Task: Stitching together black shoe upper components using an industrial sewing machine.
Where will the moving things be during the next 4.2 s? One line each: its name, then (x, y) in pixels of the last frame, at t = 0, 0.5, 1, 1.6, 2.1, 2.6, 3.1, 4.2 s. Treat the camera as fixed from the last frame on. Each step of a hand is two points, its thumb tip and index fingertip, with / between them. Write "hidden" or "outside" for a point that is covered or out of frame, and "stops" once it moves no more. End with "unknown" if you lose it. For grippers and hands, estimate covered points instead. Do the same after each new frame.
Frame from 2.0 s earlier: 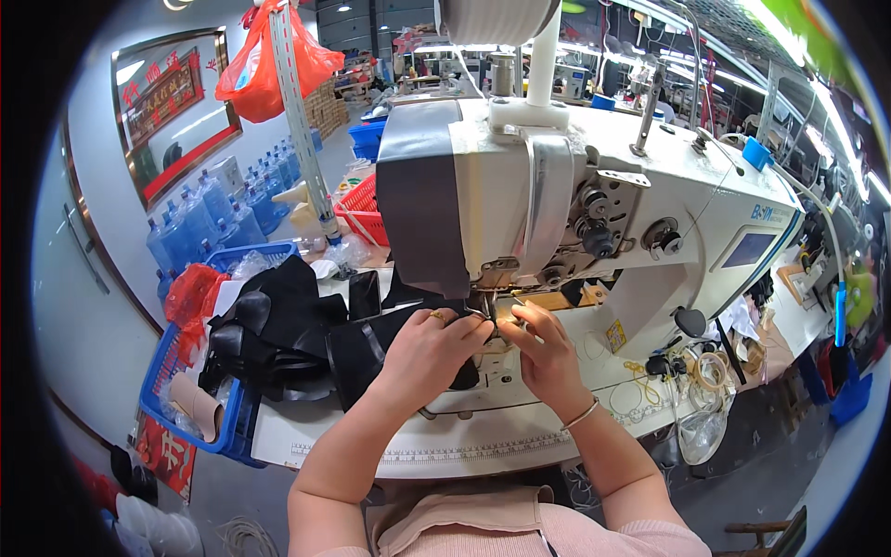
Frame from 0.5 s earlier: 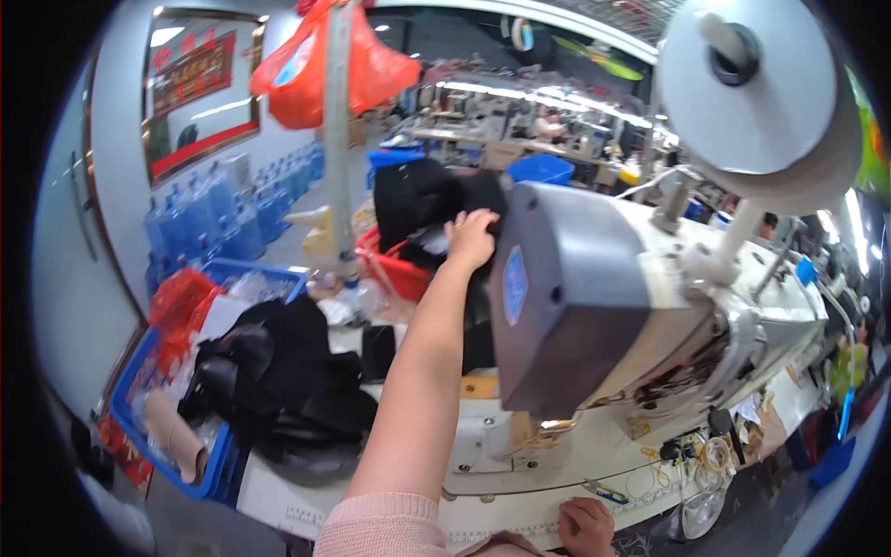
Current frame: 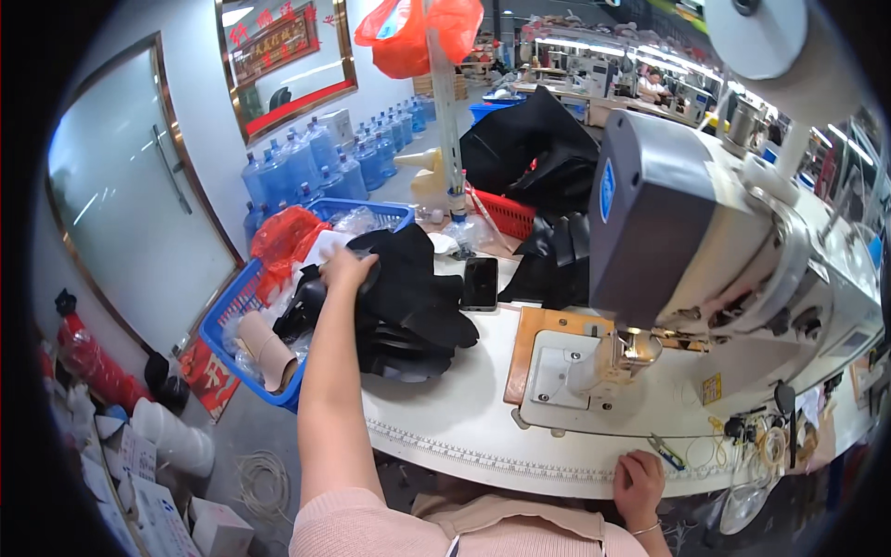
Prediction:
black shoe upper: (401, 285) (424, 257) (460, 442) (575, 396) (611, 399) (598, 395) stops
left hand: (379, 259)/(342, 241) (368, 209)/(365, 207) (483, 388)/(496, 365) (628, 319)/(620, 317) (657, 331)/(646, 319) (656, 349)/(652, 312) (646, 346)/(647, 313) (639, 353)/(633, 318)
right hand: (624, 467)/(626, 461) (629, 476)/(632, 470) (598, 393)/(558, 382) (642, 355)/(627, 353) (668, 364)/(652, 357) (652, 377)/(640, 370) (650, 373)/(637, 367) (822, 396)/(829, 384)

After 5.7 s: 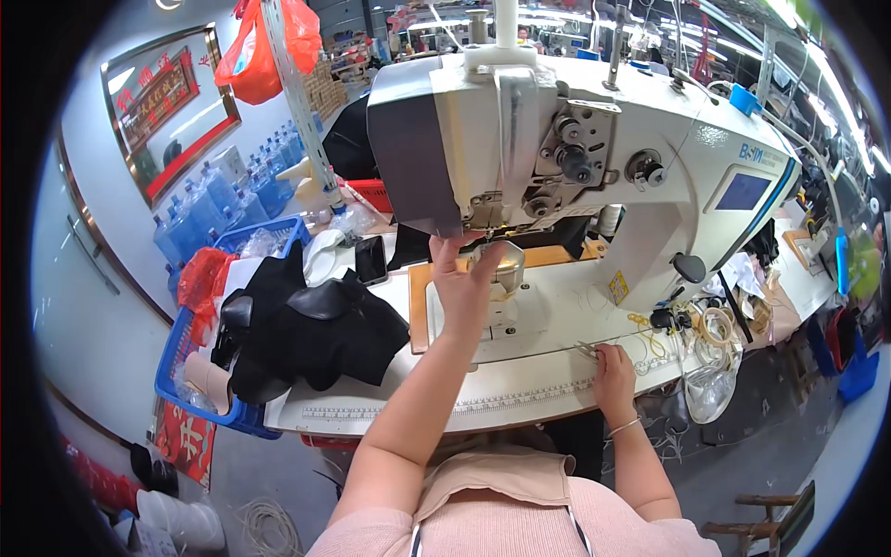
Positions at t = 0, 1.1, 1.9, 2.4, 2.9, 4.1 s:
thread snips: (592, 350) hidden (531, 302) (505, 243) (528, 254) (548, 282)
left hand: (502, 247)/(489, 237) (511, 352)/(526, 348) (464, 313)/(468, 309) (444, 269)/(443, 264) (463, 249)/(461, 240) (473, 244)/(472, 235)
right hand: (601, 355)/(600, 349) (629, 522)/(633, 521) (514, 308)/(529, 295) (467, 238)/(492, 251) (502, 245)/(505, 252) (526, 257)/(524, 251)

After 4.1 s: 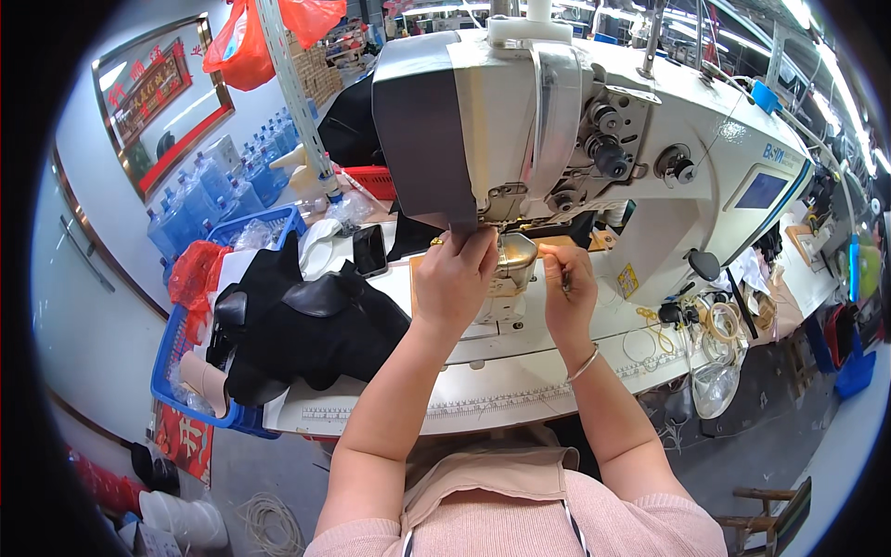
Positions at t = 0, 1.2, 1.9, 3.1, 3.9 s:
thread snips: (567, 283) (519, 292) (506, 270) (499, 274) (497, 274)
left hand: (489, 243)/(489, 234) (470, 289)/(476, 277) (453, 244)/(446, 238) stops
right hand: (546, 257)/(545, 250) (496, 277)/(496, 270) (490, 246)/(486, 249) (488, 251)/(483, 250) (485, 252)/(482, 251)

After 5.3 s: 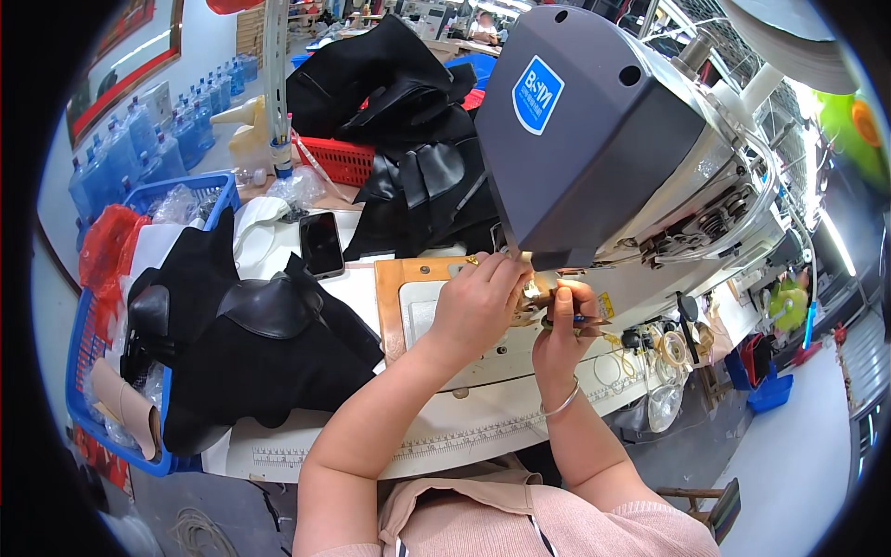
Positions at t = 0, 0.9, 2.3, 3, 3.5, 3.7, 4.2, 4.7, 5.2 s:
thread snips: (581, 322) (581, 322) (561, 303) (594, 295) (578, 367) (629, 386) stops
oil bottle with red nozzle: hidden hidden hidden hidden hidden hidden hidden (723, 404) (619, 388)
left hand: (524, 277)/(517, 270) (522, 278)/(517, 271) (522, 277)/(518, 265) (531, 287)/(534, 269) (523, 354)/(535, 337) (512, 348)/(513, 327) (619, 343)/(579, 289) (566, 352)/(531, 302) (522, 349)/(488, 298)
right hand: (561, 293)/(558, 290) (561, 293)/(557, 292) (541, 285)/(544, 277) (572, 281)/(572, 284) (572, 373)/(577, 356) (667, 332)/(671, 328) (697, 295)/(697, 282) (739, 406)/(736, 361) (643, 355)/(581, 354)

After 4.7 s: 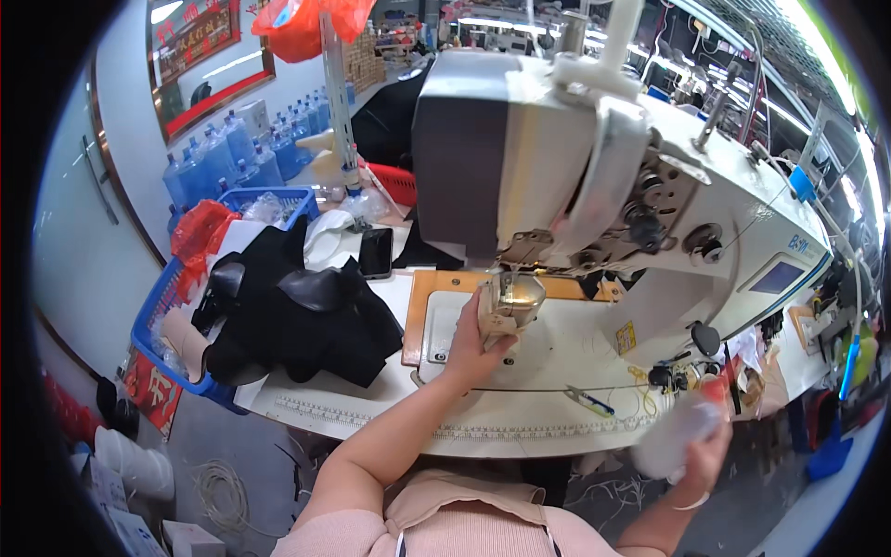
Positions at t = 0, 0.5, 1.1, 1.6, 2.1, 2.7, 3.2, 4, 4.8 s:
black shoe upper: (309, 320) (309, 320) (309, 320) (309, 320) (309, 320) (309, 331) (254, 344) (306, 357) (436, 362)
thread snips: (590, 402) (590, 402) (590, 402) (590, 402) (590, 402) (575, 404) (571, 400) (595, 391) (595, 391)
oil bottle with red nozzle: (679, 433) (515, 363) (507, 365) (669, 384) hidden hidden hidden hidden hidden
left hand: (511, 340)/(482, 290) (476, 331)/(456, 286) (469, 333)/(448, 287) (473, 349)/(451, 305) (459, 450)/(441, 406) (302, 290)/(274, 276) (451, 284)/(455, 257) (261, 370)/(248, 333) (473, 248)/(468, 250)
right hand: (694, 438)/(710, 387) (533, 333)/(498, 331) (521, 340)/(495, 336) (678, 387)/(688, 351) (724, 359)/(730, 345) (583, 433)/(586, 416) (581, 411)/(579, 405) (381, 343)/(389, 317) (499, 302)/(479, 292)

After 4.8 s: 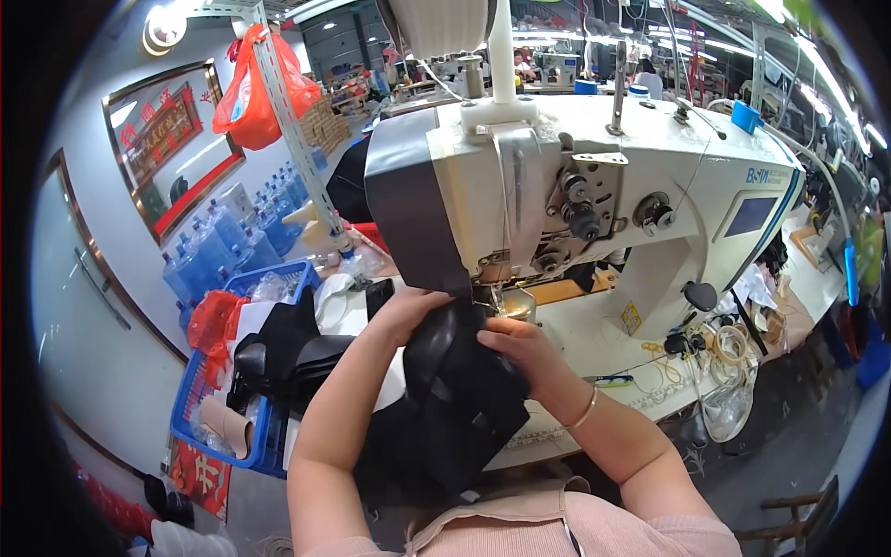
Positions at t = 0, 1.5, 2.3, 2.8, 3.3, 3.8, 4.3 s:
black shoe upper: (448, 397) (448, 420) (444, 415) (440, 395) (443, 391) (447, 384) (450, 362)
left hand: (455, 296)/(453, 297) (468, 324)/(472, 310) (476, 484)/(485, 445) (485, 462)/(500, 440) (494, 448)/(505, 428) (487, 429)/(507, 410) (475, 397)/(502, 379)
right hand: (482, 336)/(466, 332) (492, 378)/(484, 362) (507, 435)/(493, 434) (514, 429)/(499, 428) (524, 345)/(512, 324) (533, 340)/(505, 322) (537, 336)/(509, 319)

